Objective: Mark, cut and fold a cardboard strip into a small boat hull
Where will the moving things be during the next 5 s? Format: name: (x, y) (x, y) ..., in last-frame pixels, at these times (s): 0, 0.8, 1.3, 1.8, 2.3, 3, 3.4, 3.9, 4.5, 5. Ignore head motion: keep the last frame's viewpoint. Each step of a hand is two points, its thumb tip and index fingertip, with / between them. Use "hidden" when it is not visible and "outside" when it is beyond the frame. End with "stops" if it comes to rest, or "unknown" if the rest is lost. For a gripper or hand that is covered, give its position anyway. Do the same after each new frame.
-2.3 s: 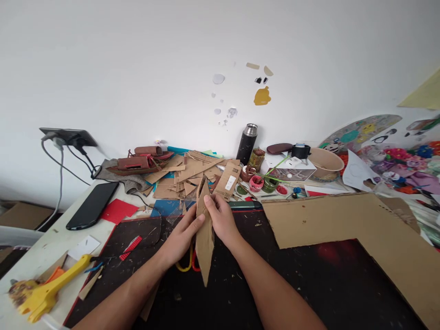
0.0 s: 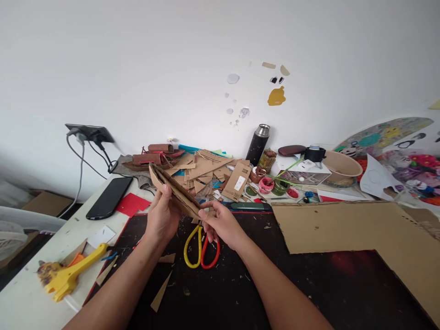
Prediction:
cardboard boat hull: (175, 192) (173, 191) (184, 199) (185, 197) (181, 196) (189, 197) (187, 199) (186, 196) stops
left hand: (172, 184)/(176, 185) (167, 181)/(169, 179) (179, 187)/(180, 187) (180, 186)/(187, 187) (173, 184)/(176, 182) (186, 191)/(186, 185) (181, 189)/(184, 185) (183, 191)/(186, 190) (183, 193)/(185, 196) (195, 198)/(190, 195)
right hand: (197, 209)/(200, 211) (198, 208)/(202, 212) (206, 200)/(204, 211) (199, 211)/(203, 205) (195, 218)/(198, 206) (197, 217)/(199, 197) (194, 222)/(194, 198) (194, 217)/(191, 203) (194, 218)/(193, 202) (196, 216)/(196, 200)

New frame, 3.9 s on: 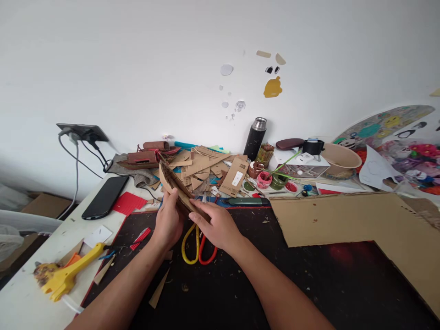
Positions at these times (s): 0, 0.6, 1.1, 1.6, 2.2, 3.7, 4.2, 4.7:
left hand: (178, 188)/(182, 187) (179, 190)/(181, 193) (191, 195)/(186, 192) (188, 194)/(184, 184) (185, 191)/(181, 183) unknown
right hand: (190, 214)/(187, 200) (190, 215)/(190, 199) (193, 213)/(193, 196) (195, 212)/(198, 202) (197, 206)/(202, 207) (188, 211)/(199, 221) (186, 212)/(197, 223) (186, 212)/(196, 225)

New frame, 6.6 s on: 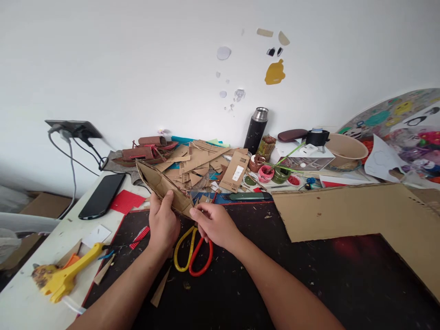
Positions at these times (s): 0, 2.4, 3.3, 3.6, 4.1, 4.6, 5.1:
cardboard boat hull: (166, 191) (168, 188) (197, 217) (195, 193) (206, 207) (214, 213) (170, 191)
left hand: (172, 190)/(170, 187) (172, 186)/(174, 185) (205, 206)/(207, 196) (164, 183)/(194, 182) (195, 205)/(198, 183) (216, 226)/(208, 181) (158, 179)/(172, 178)
right hand: (190, 210)/(192, 220) (182, 215)/(192, 229) (215, 185)/(217, 196) (225, 177)/(231, 193) (227, 178)/(228, 192) (230, 175)/(229, 193) (190, 204)/(194, 209)

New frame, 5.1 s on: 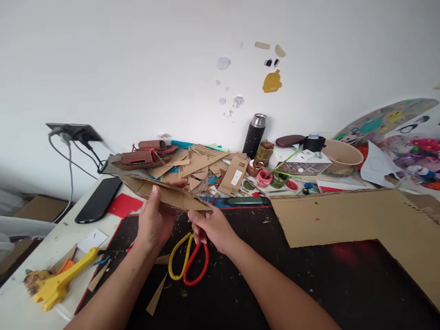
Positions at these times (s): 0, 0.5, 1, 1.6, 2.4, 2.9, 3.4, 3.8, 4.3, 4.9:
cardboard boat hull: (168, 195) (156, 195) (167, 197) (171, 197) (181, 198) (183, 204) (181, 206) stops
left hand: (157, 183)/(170, 182) (157, 185)/(170, 186) (182, 197)/(179, 184) (183, 198)/(180, 187) (175, 192)/(179, 186) (178, 194)/(180, 188) (165, 186)/(172, 183) (167, 187)/(168, 186) (163, 185)/(166, 182) (159, 184)/(164, 182)

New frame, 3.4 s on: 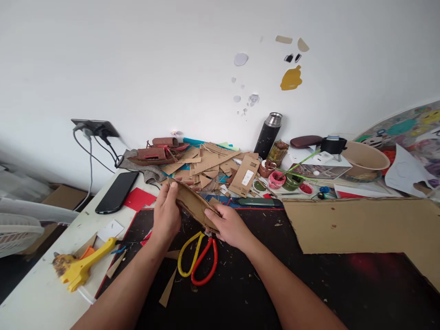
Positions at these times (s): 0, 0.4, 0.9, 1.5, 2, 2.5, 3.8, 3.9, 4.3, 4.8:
cardboard boat hull: (193, 204) (192, 205) (193, 206) (193, 207) (182, 198) (168, 196) (187, 205) stops
left hand: (179, 184)/(185, 181) (181, 185)/(181, 183) (178, 182)/(180, 180) (174, 181)/(178, 180) (171, 181)/(177, 182) (148, 178)/(160, 180) (175, 183)/(174, 179) (175, 182)/(175, 178) (167, 180)/(173, 178) (170, 181)/(173, 178)
right hand: (201, 210)/(199, 212) (201, 211)/(197, 213) (201, 211)/(197, 212) (200, 212)/(197, 215) (204, 205)/(203, 213) (206, 207)/(207, 213) (202, 216)/(199, 219) (202, 215)/(199, 219) (198, 216)/(197, 218) (200, 219)/(198, 220)

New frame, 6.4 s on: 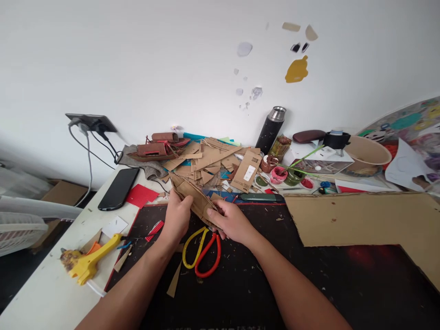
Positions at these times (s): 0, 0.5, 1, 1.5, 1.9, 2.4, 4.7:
cardboard boat hull: (194, 198) (196, 196) (196, 198) (196, 198) (198, 190) (194, 181) (186, 189)
right hand: (205, 210)/(203, 211) (205, 209)/(204, 209) (206, 210)/(205, 211) (206, 209)/(206, 211) (206, 207)/(203, 198) (207, 206)/(207, 209) (205, 212)/(212, 219)

